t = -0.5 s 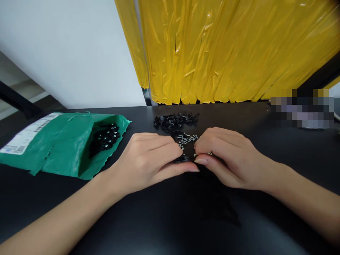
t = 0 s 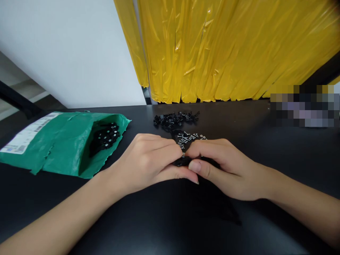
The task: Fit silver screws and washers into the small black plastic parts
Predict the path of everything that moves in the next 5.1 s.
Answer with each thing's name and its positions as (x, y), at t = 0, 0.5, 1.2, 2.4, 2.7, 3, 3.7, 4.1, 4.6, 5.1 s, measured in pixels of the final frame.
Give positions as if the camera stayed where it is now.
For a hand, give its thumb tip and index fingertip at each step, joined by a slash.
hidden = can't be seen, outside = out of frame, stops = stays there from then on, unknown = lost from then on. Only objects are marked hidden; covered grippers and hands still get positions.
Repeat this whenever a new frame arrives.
small black plastic part: (183, 161) (184, 150) (165, 119) (165, 122) (168, 131) (171, 130) (181, 138) (177, 146) (180, 147) (182, 145)
silver washer: hidden hidden hidden (185, 153) (184, 153) (184, 149) (186, 138) (184, 141) (183, 145) hidden
left hand: (198, 180)/(171, 169) (198, 161)/(183, 154) (175, 119)/(171, 124) (173, 127)/(159, 127) (174, 137)/(162, 136) (177, 137)/(167, 136) (184, 146)/(180, 148) (185, 147)/(183, 153) (185, 148)/(184, 156) (187, 151)/(186, 156)
right hand: (189, 169)/(196, 175) (188, 156)/(195, 169) (185, 178)/(189, 163) (194, 148)/(185, 145) (188, 152)/(186, 155) (187, 152)/(185, 157) (187, 141)/(184, 139) (185, 144)/(183, 148) (185, 149)/(184, 149) (186, 149)/(184, 148)

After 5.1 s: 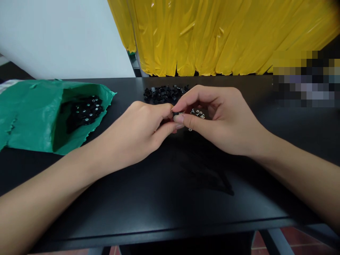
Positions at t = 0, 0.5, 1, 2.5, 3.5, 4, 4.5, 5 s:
small black plastic part: (173, 116) (178, 101) (180, 100) (161, 89) (174, 102) (178, 110) (176, 108) (181, 112)
left hand: (179, 123)/(178, 130) (180, 111)/(178, 117) (178, 106)/(178, 111) (167, 98)/(163, 92) (177, 111)/(185, 104) (179, 116)/(189, 111) (179, 114)/(181, 108) (173, 119)/(181, 110)
right hand: (177, 119)/(174, 117) (180, 107)/(183, 100) (183, 111)/(183, 98) (175, 127)/(174, 119) (184, 99)/(184, 91) (180, 97)/(180, 99) (182, 100)/(184, 103) (184, 106)/(179, 104)

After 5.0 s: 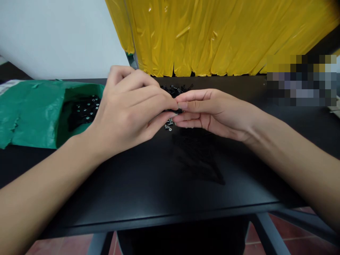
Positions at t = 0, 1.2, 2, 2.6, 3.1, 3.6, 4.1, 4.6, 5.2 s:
small black plastic part: (176, 110) (169, 104) (171, 105) (170, 107) (170, 107) (170, 107) (171, 103) (175, 95) (187, 90)
silver screw: hidden (172, 101) (174, 101) hidden hidden hidden (173, 98) (175, 93) (177, 85)
left hand: (169, 117)/(177, 109) (171, 110)/(170, 105) (174, 108)/(184, 91) (176, 113)/(182, 94) (175, 112)/(183, 94) (175, 111)/(181, 93) (173, 110)/(187, 89) (172, 112)/(172, 80) (170, 90)/(176, 89)
right hand: (179, 105)/(175, 103) (176, 98)/(173, 100) (178, 100)/(174, 103) (175, 100)/(178, 105) (174, 98)/(178, 104) (174, 98)/(176, 102) (179, 92)/(177, 101) (182, 89)/(175, 86) (189, 85)/(179, 82)

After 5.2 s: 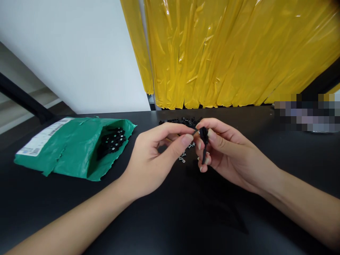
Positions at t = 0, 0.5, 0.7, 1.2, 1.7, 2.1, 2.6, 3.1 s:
small black plastic part: (204, 137) (197, 144) (197, 144) (196, 144) (191, 143) (195, 146) (196, 146) (195, 152)
silver screw: (196, 132) (191, 141) (192, 141) (193, 141) (194, 141) (193, 140) (192, 138) (194, 141)
left hand: (191, 136)/(195, 134) (198, 145)/(194, 140) (197, 136)/(195, 150) (199, 142)/(199, 142) (189, 139)/(193, 139) (195, 140)/(195, 151) (195, 141)/(195, 149) (194, 145)/(196, 143)
right hand: (205, 132)/(198, 131) (200, 140)/(195, 137) (201, 140)/(197, 136) (199, 140)/(195, 137) (196, 148)/(186, 130) (198, 146)/(194, 135) (199, 147)/(193, 136) (198, 151)/(197, 147)

